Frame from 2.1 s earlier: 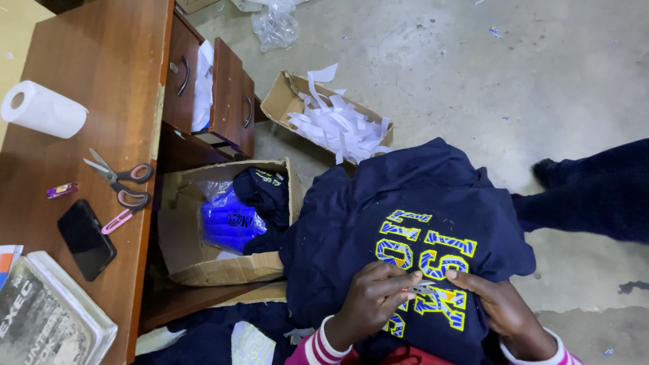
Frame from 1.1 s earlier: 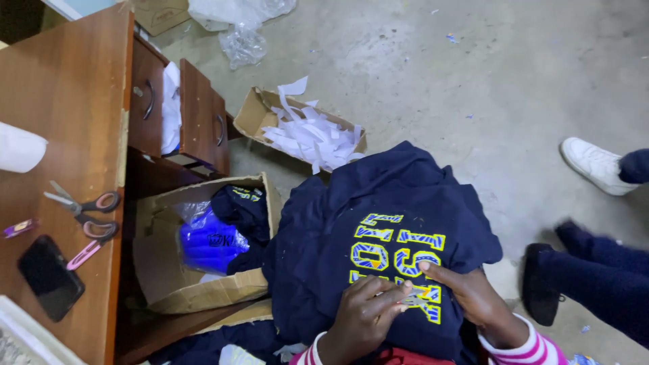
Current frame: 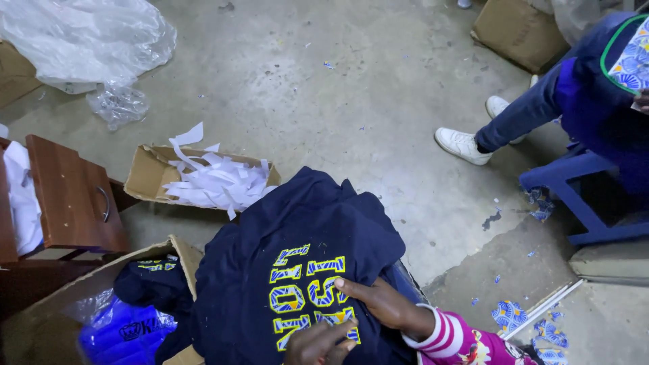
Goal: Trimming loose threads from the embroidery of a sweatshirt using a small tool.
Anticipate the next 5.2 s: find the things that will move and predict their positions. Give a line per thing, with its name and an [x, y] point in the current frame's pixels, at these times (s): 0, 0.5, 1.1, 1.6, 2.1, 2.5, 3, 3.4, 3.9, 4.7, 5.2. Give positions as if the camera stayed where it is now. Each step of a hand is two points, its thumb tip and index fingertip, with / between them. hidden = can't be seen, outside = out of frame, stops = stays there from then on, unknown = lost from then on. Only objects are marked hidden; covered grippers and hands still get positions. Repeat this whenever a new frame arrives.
navy sweatshirt with ISK LIONS embroidery: [304, 269] [303, 277] [300, 282] [298, 278] [299, 280] [302, 273] [307, 266] [313, 262] [306, 279] [310, 284] [314, 283]
small red-handled thread snips: [340, 340] hidden hidden [325, 316] [332, 316] [337, 315] [325, 338] [290, 334] [248, 330] [261, 338] [281, 342]
left hand: [352, 344]/[351, 325] [299, 317]/[297, 283] outside/[348, 352] [322, 327]/[320, 299] [324, 326]/[333, 304] [333, 323]/[336, 303] [338, 331]/[334, 314] [288, 315]/[281, 290] [266, 322]/[263, 305] [270, 340]/[252, 313] [290, 349]/[278, 324]
right hand: [341, 282]/[323, 280] [345, 270]/[334, 269] [342, 261]/[332, 257] [340, 289]/[336, 273] [339, 291]/[334, 264] [345, 288]/[335, 261] [348, 324]/[333, 311] [352, 294]/[332, 286] [354, 331]/[341, 322] [361, 322]/[339, 305] [375, 332]/[345, 295]

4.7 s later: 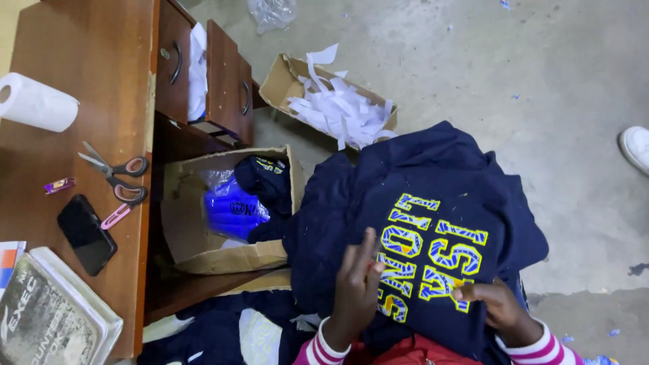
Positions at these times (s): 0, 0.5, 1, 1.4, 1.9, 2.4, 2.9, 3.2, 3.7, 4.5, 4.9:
small red-handled thread snips: [373, 259] [390, 272] [402, 267] [406, 271] [414, 277] [411, 273] [405, 264] [409, 265] [427, 298] [400, 266] [407, 262]
left hand: [381, 265]/[372, 233] [395, 282]/[393, 255] [405, 275]/[406, 253] [406, 279]/[407, 255] [421, 286]/[412, 262] [417, 285]/[409, 262] [406, 276]/[400, 251] [409, 276]/[409, 251] [434, 304]/[442, 287] [408, 272]/[402, 247] [413, 269]/[414, 240]
right hand: [462, 296]/[442, 269] [475, 314]/[455, 263] [476, 323]/[462, 265] [465, 307]/[450, 276] [468, 321]/[459, 270] [465, 321]/[459, 283] [466, 341]/[461, 332] [464, 328]/[454, 288] [465, 265]/[450, 266] [472, 292]/[471, 289] [461, 257]/[452, 254]

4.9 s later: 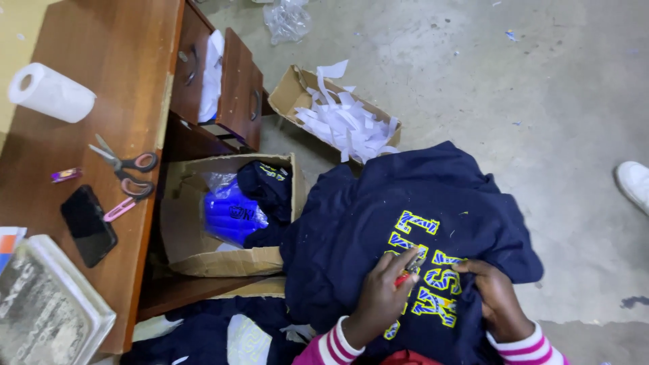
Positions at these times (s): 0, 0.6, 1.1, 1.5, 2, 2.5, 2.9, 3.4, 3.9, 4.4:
small red-handled thread snips: [408, 272] [403, 273] [358, 253] [416, 259] [409, 252] [397, 244] [402, 254] stops
left hand: [414, 279]/[416, 250] [410, 281]/[418, 277] [374, 250]/[360, 218] [417, 269]/[411, 237] [400, 258]/[419, 239] [394, 255]/[398, 231] [397, 268]/[399, 242] [397, 265]/[399, 243] [399, 264]/[398, 239] [402, 265]/[402, 240]
right hand: [459, 270]/[451, 267] [448, 268]/[429, 264] [445, 299]/[432, 288] [449, 303]/[435, 288] [448, 304]/[435, 294] [455, 305]/[444, 296] [459, 301]/[448, 293] [458, 293]/[448, 287] [458, 309]/[448, 303] [454, 306]/[464, 276]

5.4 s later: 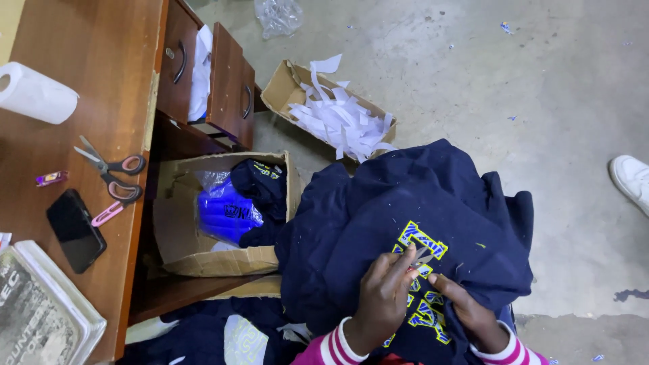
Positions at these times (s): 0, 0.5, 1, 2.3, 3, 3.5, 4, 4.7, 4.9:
small red-handled thread snips: [417, 262] [429, 259] hidden hidden [420, 317] [392, 265] [400, 261] stops
left hand: [412, 274]/[415, 247] [419, 267]/[428, 243] [434, 314]/[449, 310] [405, 304]/[417, 286] [413, 311]/[438, 292] [394, 274]/[388, 238] [400, 272]/[402, 247] stops
right hand: [442, 300]/[434, 280] [445, 300]/[434, 282] [486, 236]/[451, 237] [462, 290]/[448, 285] [456, 281]/[447, 262] [461, 283]/[450, 273] [462, 293]/[463, 297] stops

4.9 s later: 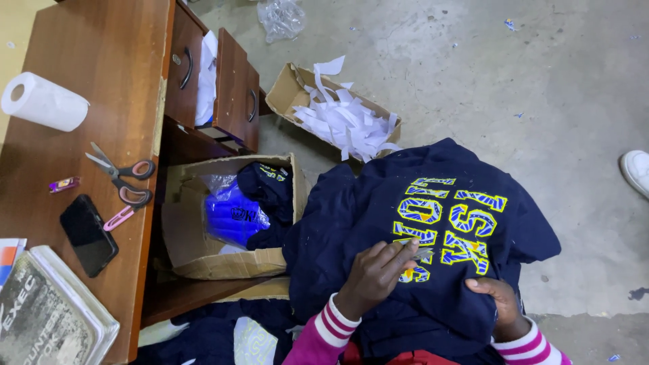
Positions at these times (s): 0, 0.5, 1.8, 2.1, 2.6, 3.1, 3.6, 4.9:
small red-handled thread snips: [414, 253] [401, 262] [407, 279] [405, 280] [408, 274] [404, 274] [396, 272] [393, 249]
left hand: [414, 261]/[416, 240] [400, 270]/[397, 248] [410, 293]/[396, 270] [409, 294]/[397, 271] [409, 287]/[399, 267] [408, 288]/[393, 269] [399, 284]/[384, 265] [393, 261]/[389, 241]
right hand: [473, 286]/[470, 290] [470, 273]/[453, 259] [478, 269]/[459, 259] [476, 269]/[456, 260] [469, 266]/[450, 260] [468, 268]/[448, 265] [469, 266]/[450, 266] [427, 293]/[424, 297]

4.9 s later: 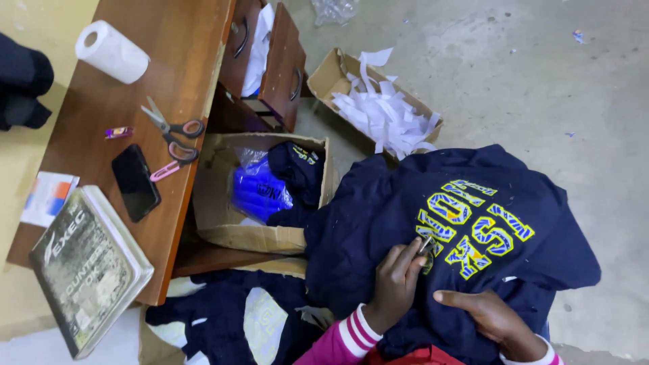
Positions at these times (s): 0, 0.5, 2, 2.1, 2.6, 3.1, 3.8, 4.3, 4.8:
small red-handled thread snips: [423, 247] [446, 275] [432, 269] [433, 270] [434, 268] [430, 270] [432, 268] stops
left hand: [421, 259]/[419, 239] [441, 281]/[440, 258] [428, 278]/[427, 256] [428, 279]/[426, 257] [430, 277]/[428, 259] stops
right hand: [447, 297]/[442, 300] [492, 282]/[476, 271] [464, 286]/[461, 261] [464, 284]/[461, 261] [462, 288]/[457, 266] [465, 282]/[453, 272] [458, 301]/[458, 275] [456, 301]/[454, 276] [451, 302]/[447, 278]

